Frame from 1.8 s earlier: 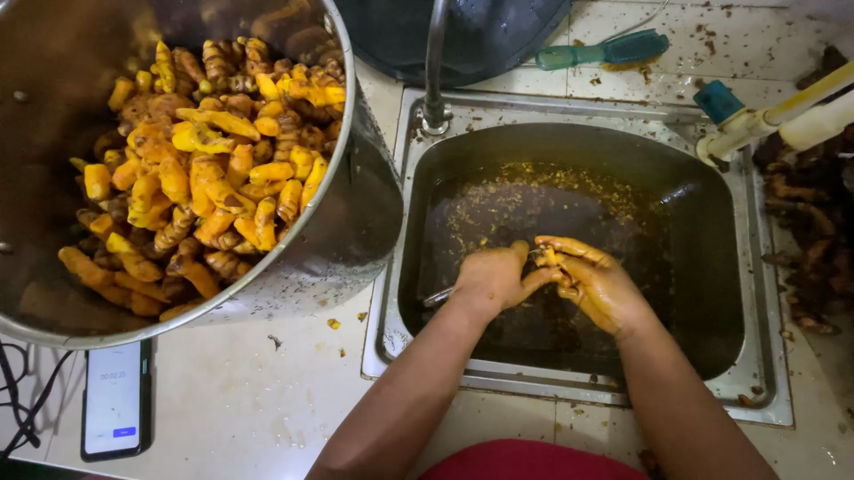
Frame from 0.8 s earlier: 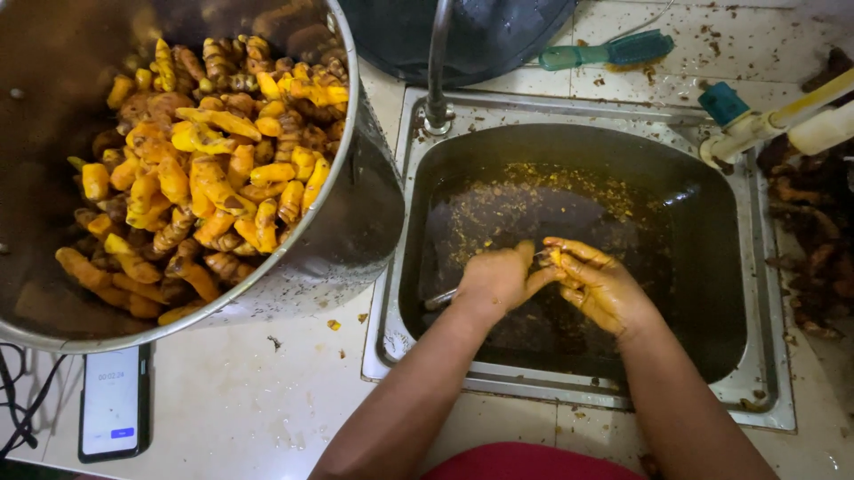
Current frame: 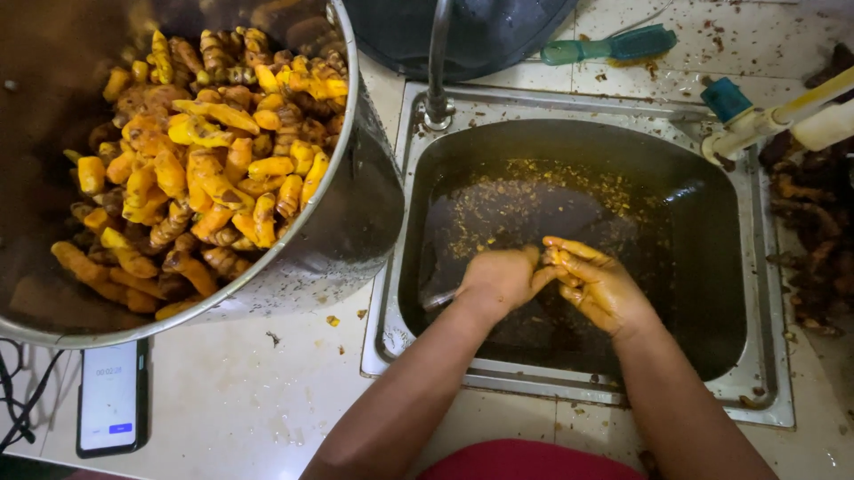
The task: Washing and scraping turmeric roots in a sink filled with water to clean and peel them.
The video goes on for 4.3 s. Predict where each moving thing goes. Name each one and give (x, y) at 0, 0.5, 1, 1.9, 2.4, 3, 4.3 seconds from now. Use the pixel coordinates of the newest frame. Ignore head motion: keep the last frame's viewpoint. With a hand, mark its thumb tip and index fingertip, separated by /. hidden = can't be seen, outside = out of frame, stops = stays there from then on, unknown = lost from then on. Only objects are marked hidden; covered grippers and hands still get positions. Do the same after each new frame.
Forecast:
small metal knife: (451, 296) (450, 290) (450, 292) (509, 273) (543, 262) (530, 234) (532, 225)
small turmeric root: (555, 257) (559, 251) (551, 268) (562, 255) (565, 257) (565, 248) (583, 252)
left hand: (556, 273)/(528, 269) (557, 270)/(519, 261) (556, 282)/(530, 279) (549, 260)/(543, 230) (557, 272)/(558, 247) (542, 236)/(539, 222) (523, 240)/(528, 246)
right hand: (559, 256)/(549, 241) (568, 250)/(557, 233) (557, 258)/(548, 248) (570, 242)/(558, 245) (566, 249)/(557, 249) (572, 246)/(569, 239) (589, 247)/(581, 227)

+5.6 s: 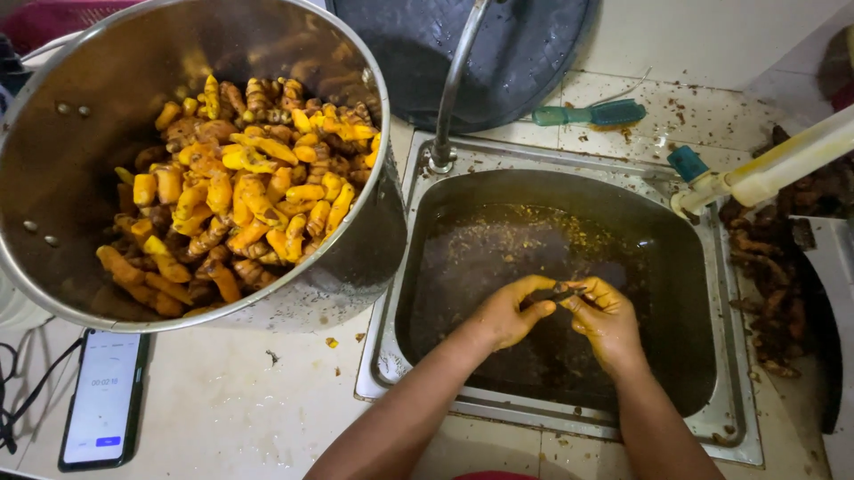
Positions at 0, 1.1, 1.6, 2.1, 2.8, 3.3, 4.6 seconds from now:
small metal knife: (542, 295) (531, 289) (531, 287) (529, 286) (529, 283) (520, 281) (543, 298)
left hand: (557, 302)/(559, 282) (542, 282)/(539, 286) (550, 298)/(547, 281) (542, 286)/(535, 286) (543, 288)/(546, 275) (539, 281)/(538, 274) (550, 303)/(552, 292)
right hand: (567, 297)/(568, 290) (544, 302)/(552, 296) (562, 291)/(560, 282) (552, 293)/(557, 291) (563, 291)/(564, 275) (574, 285)/(566, 276) (564, 289)/(561, 283)

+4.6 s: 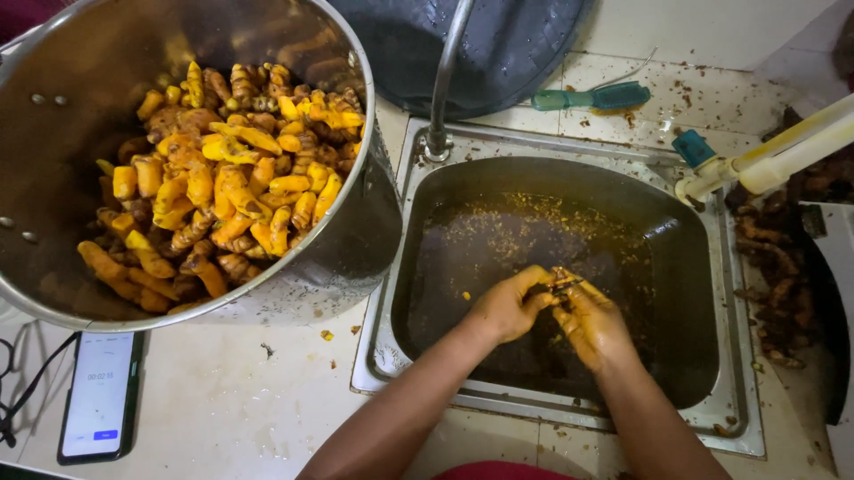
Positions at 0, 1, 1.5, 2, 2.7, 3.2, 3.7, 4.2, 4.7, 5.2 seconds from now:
left hand: (550, 295)/(552, 284) (545, 298)/(554, 275) (549, 295)/(556, 275) (547, 293)/(555, 277) (550, 294)/(558, 271) (553, 291)/(560, 269) (553, 295)/(559, 278) (555, 290)/(561, 278) (550, 288)/(556, 271) (550, 289)/(554, 273)

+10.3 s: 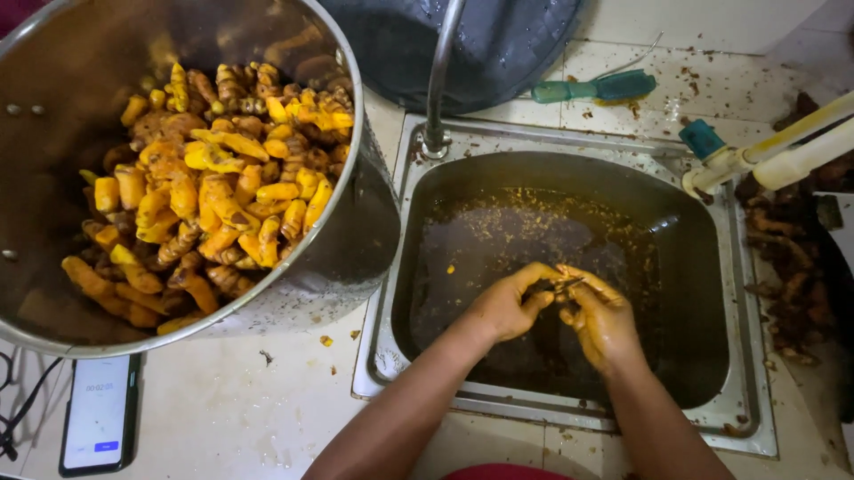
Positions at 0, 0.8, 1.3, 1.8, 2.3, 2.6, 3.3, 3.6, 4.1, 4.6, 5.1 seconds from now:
small metal knife: (548, 285) (548, 288) (526, 276) (509, 266) (495, 258) (499, 261) (505, 262) (507, 270) (494, 250) stops
handful of dark roots and peel scraps: hidden hidden hidden hidden hidden hidden (553, 314) (534, 303) hidden hidden hidden
left hand: (552, 294)/(559, 278) (552, 298)/(554, 274) (533, 290)/(544, 273) (458, 271)/(476, 242) (485, 280)/(488, 258) (487, 278)/(490, 261) (500, 266)/(502, 259) (520, 284)/(511, 279) (498, 263)/(494, 249) (496, 266)/(490, 254) (505, 270)/(502, 269)
right hand: (571, 285)/(567, 273) (570, 286)/(562, 274) (568, 286)/(556, 280) (319, 128)/(254, 82) (581, 231)/(570, 232) (579, 322)/(578, 302) (573, 272)/(541, 297) (548, 277)/(527, 275) (572, 259)/(569, 229) (507, 354)/(500, 338) (549, 270)/(506, 303)

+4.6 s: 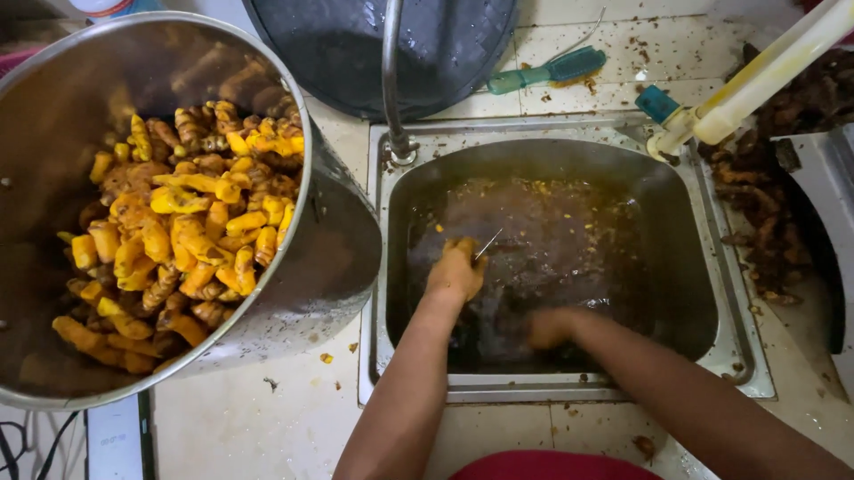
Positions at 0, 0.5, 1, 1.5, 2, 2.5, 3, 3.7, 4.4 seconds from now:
small metal knife: (480, 252) (482, 249) (481, 262) (501, 251) (510, 262) (511, 270) (445, 311) stops
small turmeric root: hidden hidden hidden (560, 252) (525, 260) (530, 264) stops
left hand: (484, 259)/(477, 248) (493, 261)/(491, 261) (481, 267)/(464, 249) (503, 256)/(499, 248) (514, 269)/(510, 267) (538, 282)/(507, 278) (536, 280)/(517, 284) (540, 287)/(502, 274) (535, 284)/(510, 281)
right hand: (511, 343)/(503, 329) (536, 255)/(500, 294) (548, 316)/(528, 283) (555, 252)/(535, 239) (533, 261)/(527, 251) (534, 265)/(522, 250) (538, 259)/(530, 251) (537, 265)/(523, 253) (536, 265)/(523, 253)

